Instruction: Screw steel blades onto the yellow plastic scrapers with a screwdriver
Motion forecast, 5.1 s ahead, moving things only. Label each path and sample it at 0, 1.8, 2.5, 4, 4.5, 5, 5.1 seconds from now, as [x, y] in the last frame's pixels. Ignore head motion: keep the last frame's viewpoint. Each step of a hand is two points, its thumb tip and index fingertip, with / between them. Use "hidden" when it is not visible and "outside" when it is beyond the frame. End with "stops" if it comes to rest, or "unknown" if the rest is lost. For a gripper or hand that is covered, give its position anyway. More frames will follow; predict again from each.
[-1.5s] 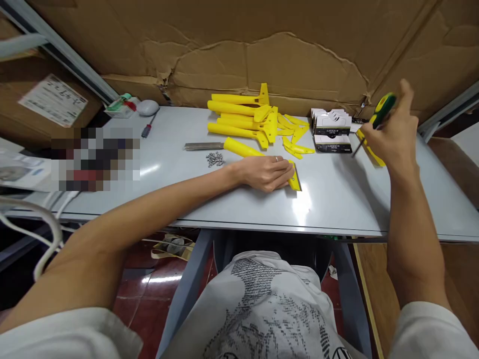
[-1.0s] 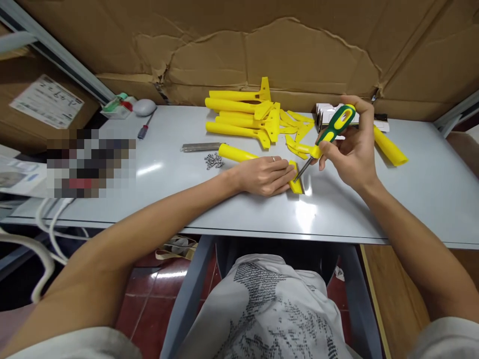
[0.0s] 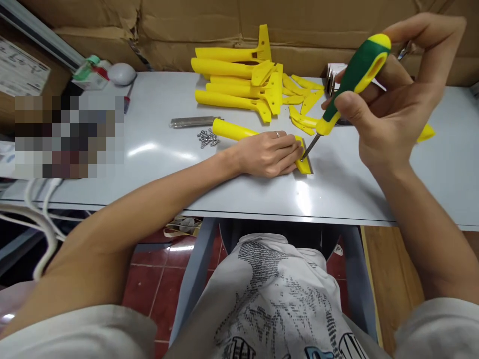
green and yellow screwdriver: [348, 92] [345, 94] [345, 92] [381, 70] [349, 83] [344, 88] [346, 87]
yellow plastic scraper with blade: [254, 137] [256, 137] [256, 137] [287, 141] stops
left hand: [298, 162]/[301, 157] [298, 163]/[301, 154] [299, 161]/[297, 154] [278, 144]/[284, 136] stops
right hand: [334, 103]/[380, 34] [358, 97]/[372, 32] [325, 136]/[374, 5] [369, 87]/[408, 39] [336, 111]/[376, 32] [333, 121]/[367, 35] [333, 121]/[367, 35]

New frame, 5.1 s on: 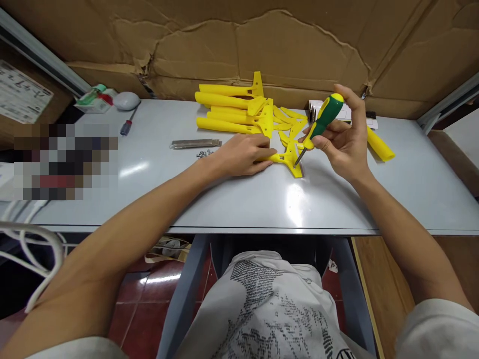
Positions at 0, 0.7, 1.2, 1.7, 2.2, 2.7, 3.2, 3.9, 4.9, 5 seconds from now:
green and yellow screwdriver: [321, 123] [321, 125] [311, 130] [317, 129] [322, 123] [319, 126] [322, 132] [326, 123] [316, 130] [317, 132]
right hand: [313, 147]/[333, 90] [310, 149]/[331, 90] [310, 151]/[313, 99] [289, 154]/[322, 99] [306, 144]/[331, 88] [317, 144]/[324, 97] [290, 154]/[320, 102] [318, 139]/[343, 82] [287, 154]/[323, 100] [288, 153]/[321, 101]

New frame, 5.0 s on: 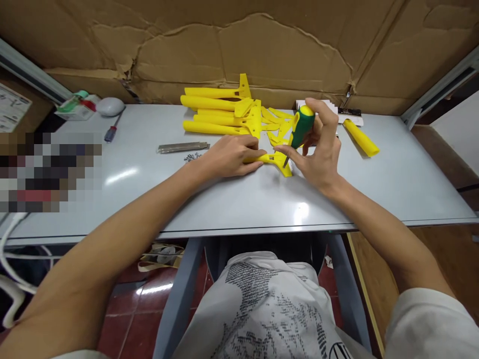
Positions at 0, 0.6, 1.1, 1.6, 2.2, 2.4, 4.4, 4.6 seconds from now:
green and yellow screwdriver: [300, 131] [291, 121] [263, 126] [273, 135] [280, 137] hidden [339, 149] [327, 142]
left hand: [261, 162]/[261, 158] [261, 161]/[263, 157] [263, 160]/[263, 158] [260, 161]/[265, 157] [260, 162]/[265, 156] [261, 162]/[264, 156] [264, 158]/[268, 150] [263, 156]/[268, 149]
right hand: [274, 152]/[301, 100] [295, 139]/[319, 86] [295, 145]/[311, 87] [291, 149]/[298, 96] [289, 146]/[294, 94] unknown

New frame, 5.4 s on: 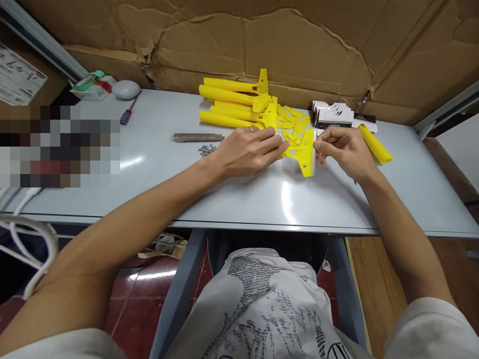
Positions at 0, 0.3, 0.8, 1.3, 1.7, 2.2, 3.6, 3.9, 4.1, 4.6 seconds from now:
yellow plastic scraper with blade: [289, 152] [291, 160] [275, 169] stops
left hand: [279, 151]/[283, 150] [286, 163]/[287, 156] [225, 159]/[216, 152] [227, 152]/[217, 152] [215, 145]/[215, 146] [212, 142]/[212, 143] [220, 148]/[222, 150] [219, 149]/[222, 151] [220, 149]/[221, 152] [238, 147]/[239, 151]
right hand: [306, 144]/[316, 149] [301, 155]/[307, 141] [298, 172]/[304, 157] [296, 171]/[299, 160] [297, 168]/[298, 160] [297, 167]/[297, 160] [299, 164]/[298, 161] [299, 164]/[298, 160] [299, 164]/[298, 161] [297, 168]/[298, 161]

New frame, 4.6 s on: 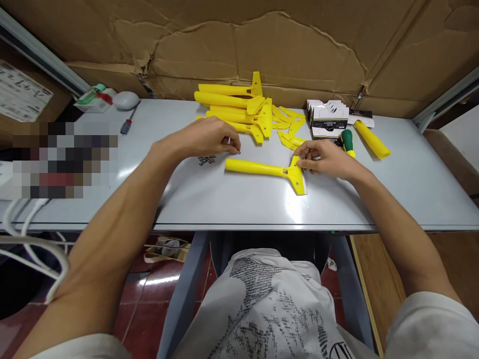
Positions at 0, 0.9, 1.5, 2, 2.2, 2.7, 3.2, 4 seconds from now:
yellow plastic scraper with blade: [269, 170] [269, 171] [276, 172] [276, 172] [278, 174] [280, 172] [280, 159] [279, 156]
small metal screw: [239, 153] [246, 144] [285, 153] [293, 148] [296, 146] hidden hidden hidden
left hand: [235, 150]/[236, 153] [246, 143]/[246, 143] [281, 154]/[283, 160] [280, 165]/[289, 159] [286, 171]/[283, 156] [280, 174]/[276, 167] [282, 164]/[277, 158] [282, 162]/[278, 154]
right hand: [293, 167]/[294, 160] [295, 154]/[297, 151] [284, 166]/[284, 153] [277, 166]/[284, 156] [287, 151]/[296, 151] [294, 162]/[291, 162] [288, 155]/[300, 146] [291, 151]/[300, 139]

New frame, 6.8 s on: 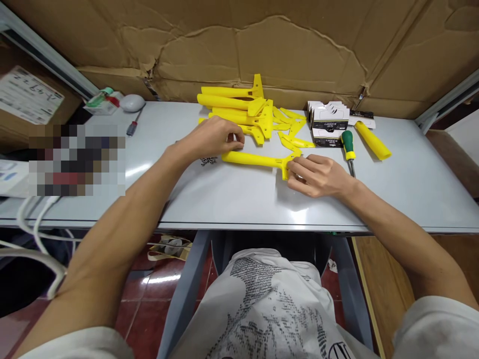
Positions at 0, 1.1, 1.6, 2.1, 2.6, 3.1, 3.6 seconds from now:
yellow plastic scraper with blade: [265, 162] [285, 161] [285, 157] [283, 152] [280, 154] [278, 151] [277, 158]
left hand: [244, 145]/[239, 146] [284, 166]/[287, 168] [277, 163]/[285, 167] [277, 164]/[289, 150] [274, 158]/[283, 151] [271, 157]/[284, 155] [284, 165]/[288, 153]
right hand: [294, 169]/[296, 179] [290, 174]/[289, 180] [291, 173]/[285, 180] [296, 172]/[289, 178] [293, 184]/[294, 201] [291, 191]/[291, 198] [293, 154]/[304, 142]

